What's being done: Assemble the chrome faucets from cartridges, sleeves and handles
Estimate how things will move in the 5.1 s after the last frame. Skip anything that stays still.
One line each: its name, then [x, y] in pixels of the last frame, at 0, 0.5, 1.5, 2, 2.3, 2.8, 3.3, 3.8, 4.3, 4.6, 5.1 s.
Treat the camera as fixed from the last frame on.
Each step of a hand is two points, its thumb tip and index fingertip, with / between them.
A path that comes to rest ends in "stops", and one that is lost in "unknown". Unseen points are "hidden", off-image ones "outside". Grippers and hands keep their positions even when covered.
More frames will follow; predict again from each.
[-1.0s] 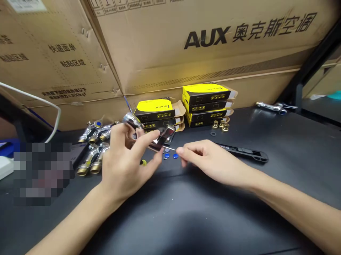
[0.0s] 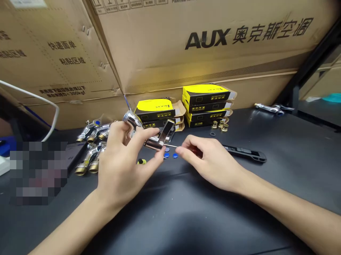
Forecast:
chrome faucet with lever handle: [147, 138] [146, 139] [147, 140] [146, 138] [145, 137] [142, 133] [144, 135] [139, 138] [136, 129] [143, 132] [138, 128]
small screwdriver with red and blue handle: [181, 148] [175, 153] [176, 148] [176, 148] [177, 146] [180, 145] [178, 146] [178, 154] [195, 134] [207, 149] [207, 149]
left hand: [157, 145]/[157, 131] [156, 149]/[161, 136] [160, 146]/[158, 134] [160, 147]/[159, 134] [159, 144]/[155, 131] [156, 141]/[152, 130] [158, 143]/[155, 131] [154, 150]/[160, 141] [149, 136]/[145, 123] [154, 139]/[151, 127] [151, 136]/[138, 118]
right hand: [177, 147]/[185, 159] [175, 152]/[189, 176] [179, 148]/[188, 157] [177, 149]/[190, 164] [178, 148]/[186, 159] [180, 148]/[182, 154] [181, 148]/[180, 154] [177, 159]/[183, 178] [199, 137]/[199, 141] [207, 128]/[209, 133] [226, 121]/[230, 124]

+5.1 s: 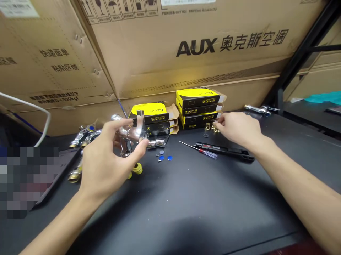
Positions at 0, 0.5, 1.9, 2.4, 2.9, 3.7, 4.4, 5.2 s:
chrome faucet with lever handle: [131, 133] [113, 133] [140, 163] [140, 158] [140, 161] [142, 163] [138, 153] [142, 157]
brass hose connector: [217, 128] [195, 124] [172, 151] [172, 148] [173, 148] [173, 150] [169, 142] [171, 147]
left hand: [144, 140]/[131, 123] [125, 125]/[134, 132] [162, 161]/[159, 148] [163, 156]/[162, 147] [163, 158]/[161, 147] [165, 160]/[162, 149] [160, 152]/[160, 143] [164, 157]/[165, 144]
right hand: [217, 123]/[220, 126] [198, 124]/[199, 125] [174, 152]/[171, 150] [175, 157]/[175, 146] [174, 157]/[173, 146] [173, 143]/[176, 161] [175, 139]/[169, 150] [171, 149]/[172, 154]

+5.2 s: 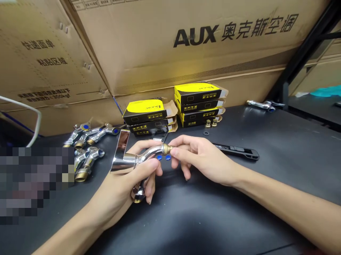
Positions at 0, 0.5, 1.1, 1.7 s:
chrome faucet with lever handle: [136, 159] [138, 161] [144, 167] [140, 166]
brass hose connector: [167, 149] [168, 151] [178, 160] [171, 154]
left hand: [160, 159]/[162, 144] [161, 162]/[163, 147] [165, 168]/[168, 152] [164, 168]/[167, 152]
right hand: [168, 150]/[169, 155] [168, 146]/[172, 162] [173, 139]/[175, 175] [170, 145]/[176, 165]

